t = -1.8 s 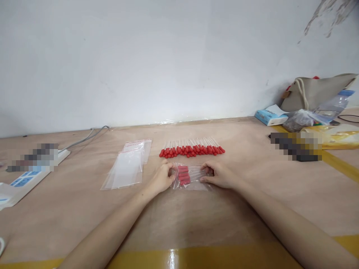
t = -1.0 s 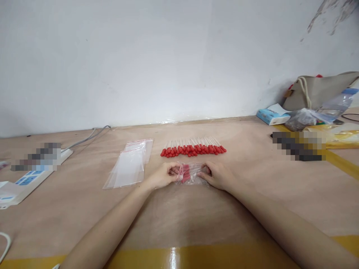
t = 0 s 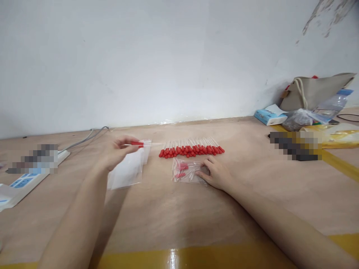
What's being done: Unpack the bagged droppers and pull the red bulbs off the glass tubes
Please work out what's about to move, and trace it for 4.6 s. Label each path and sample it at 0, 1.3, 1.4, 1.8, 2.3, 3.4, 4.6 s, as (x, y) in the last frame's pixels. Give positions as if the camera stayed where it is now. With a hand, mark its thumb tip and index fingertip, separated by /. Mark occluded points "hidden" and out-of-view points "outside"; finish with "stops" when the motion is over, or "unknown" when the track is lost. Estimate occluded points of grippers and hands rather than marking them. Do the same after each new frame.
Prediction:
bunch of red-bulb droppers: (141, 144) (160, 151) (160, 151) (160, 151) (160, 151) (160, 151) hidden
bunch of red-bulb droppers: (186, 170) (186, 170) (186, 170) (186, 173) (185, 172) (183, 169) (163, 149)
left hand: (140, 146)/(139, 142) (175, 175)/(176, 175) (178, 176)/(179, 174) (179, 184)/(180, 165) (181, 176)/(183, 166) (184, 174)/(185, 169) (163, 151)/(165, 148)

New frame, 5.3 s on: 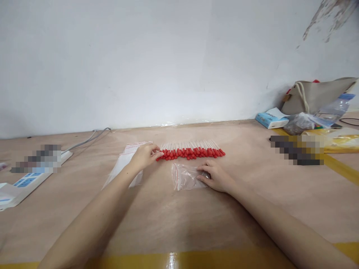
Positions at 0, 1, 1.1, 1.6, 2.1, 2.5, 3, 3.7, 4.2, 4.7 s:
clear zip bag: (188, 176) (183, 191) (176, 188) (130, 165) (127, 165) (121, 166) stops
red rubber bulb: hidden hidden hidden hidden (157, 154) (157, 154) (156, 146) (180, 169) (171, 167) (170, 163)
glass dropper tube: hidden hidden hidden hidden (160, 147) (160, 147) (163, 137) (190, 169) (198, 168) (202, 163)
left hand: (163, 153)/(161, 152) (181, 188)/(180, 182) (171, 186)/(172, 182) (128, 173)/(119, 172) (146, 163)/(144, 156) (157, 155)/(155, 155) (153, 149)/(155, 151) (182, 170)/(184, 169) (173, 167)/(173, 171) (170, 165)/(173, 163)
right hand: (199, 177)/(196, 171) (193, 188)/(187, 171) (195, 184)/(189, 171) (195, 183)/(190, 172) (195, 183)/(190, 172) (195, 183)/(190, 172) (196, 176)/(194, 161) (192, 169)/(190, 169) (203, 168)/(200, 168) (207, 165)/(205, 168)

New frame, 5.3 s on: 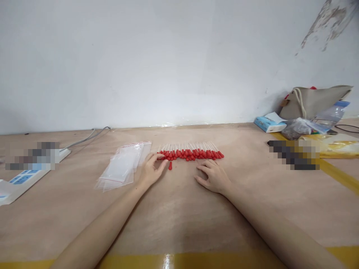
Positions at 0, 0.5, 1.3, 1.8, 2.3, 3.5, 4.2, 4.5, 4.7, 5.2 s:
red rubber bulb: hidden (171, 154) (173, 163) (178, 178) (180, 182) (169, 167) stops
glass dropper tube: hidden (173, 147) (186, 161) (189, 180) (190, 183) (197, 168) stops
left hand: (166, 161)/(165, 157) (178, 155)/(175, 152) (169, 165)/(171, 162) (179, 180)/(183, 175) (179, 180)/(179, 185) (168, 167)/(169, 171) (169, 168)/(170, 165) (170, 167)/(171, 165) (180, 160)/(180, 158) (193, 155)/(191, 153)
right hand: (197, 177)/(197, 169) (197, 174)/(198, 165) (203, 169)/(205, 153) (192, 181)/(188, 179) (192, 184)/(190, 183) (205, 172)/(198, 166) (199, 171)/(200, 167) (196, 172)/(199, 170) (196, 172)/(197, 169) (197, 172)/(197, 167)

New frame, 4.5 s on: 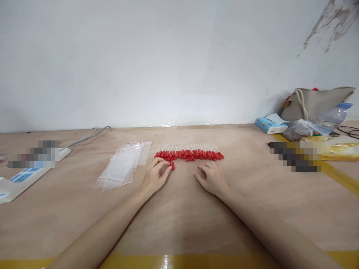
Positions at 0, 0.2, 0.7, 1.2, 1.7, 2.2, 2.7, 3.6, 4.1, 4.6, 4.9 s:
red rubber bulb: hidden hidden (189, 153) (181, 157) (182, 173) (181, 182) (164, 160) (167, 166) hidden hidden hidden
glass dropper tube: hidden hidden (189, 146) (189, 150) (192, 173) (190, 183) (202, 164) (198, 167) stops
left hand: (169, 167)/(171, 165) (180, 161)/(180, 158) (193, 155)/(191, 154) (178, 160)/(182, 157) (175, 175)/(181, 172) (183, 184)/(184, 183) (162, 164)/(165, 160) (166, 166)/(167, 163) (183, 157)/(184, 155) (190, 155)/(189, 151) (187, 151)/(189, 151)
right hand: (196, 173)/(198, 170) (196, 172)/(197, 170) (196, 173)/(197, 167) (200, 169)/(202, 162) (195, 176)/(192, 170) (194, 183)/(191, 182) (209, 167)/(204, 162) (197, 175)/(196, 166) (193, 179)/(192, 170) (191, 175)/(191, 166) (193, 173)/(193, 161)

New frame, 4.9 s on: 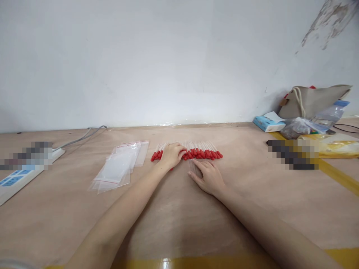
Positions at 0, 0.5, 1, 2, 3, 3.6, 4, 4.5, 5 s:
red rubber bulb: (183, 153) (180, 169) (180, 177) (181, 182) (161, 161) (162, 165) (162, 168) stops
glass dropper tube: (185, 146) (190, 166) (190, 178) (190, 182) (199, 163) (197, 168) stops
red rubber bulb: hidden hidden hidden hidden hidden hidden (155, 154) (156, 153) (155, 146)
glass dropper tube: hidden hidden hidden hidden hidden hidden (159, 146) (160, 146) (164, 141)
left hand: (185, 151)/(187, 151) (175, 171)/(178, 169) (182, 181)/(183, 174) (179, 178)/(177, 185) (160, 163)/(162, 162) (164, 167)/(166, 163) (161, 164)/(160, 161) (160, 154)/(158, 151) (152, 147)/(151, 144)
right hand: (191, 173)/(192, 160) (196, 173)/(196, 157) (192, 179)/(187, 175) (196, 182)/(184, 183) (205, 168)/(199, 160) (199, 171)/(195, 164) (195, 173)/(194, 165) (200, 169)/(195, 165) (201, 168)/(197, 162)

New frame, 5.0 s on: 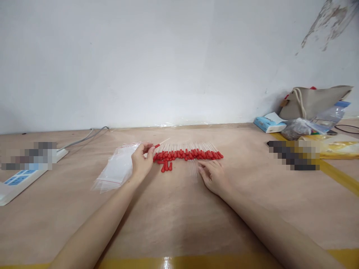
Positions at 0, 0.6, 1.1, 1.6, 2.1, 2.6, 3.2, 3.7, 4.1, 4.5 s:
red rubber bulb: (156, 146) (184, 173) (184, 177) (161, 170) (158, 167) (158, 167) (159, 167) (159, 167) hidden hidden
glass dropper tube: (165, 141) (194, 173) (193, 178) (208, 168) (205, 168) (199, 170) stops
red rubber bulb: hidden hidden hidden hidden hidden (157, 155) (157, 154) (159, 145) (182, 172) (183, 176)
glass dropper tube: hidden hidden hidden hidden hidden (160, 148) (160, 147) (164, 136) (192, 170) (194, 177)
left hand: (154, 147)/(153, 145) (180, 173)/(180, 170) (185, 179)/(185, 177) (166, 171)/(167, 171) (157, 166)/(157, 163) (158, 165)/(157, 164) (163, 155)/(158, 156) (158, 148)/(156, 149) (177, 175)/(178, 173) (181, 180)/(185, 172)
right hand: (201, 169)/(198, 162) (196, 175)/(191, 171) (197, 177)/(192, 177) (210, 169)/(206, 168) (208, 168)/(204, 168) (198, 177)/(199, 168) (202, 173)/(201, 168) (203, 171)/(202, 163) (200, 176)/(195, 164) (196, 177)/(191, 175)

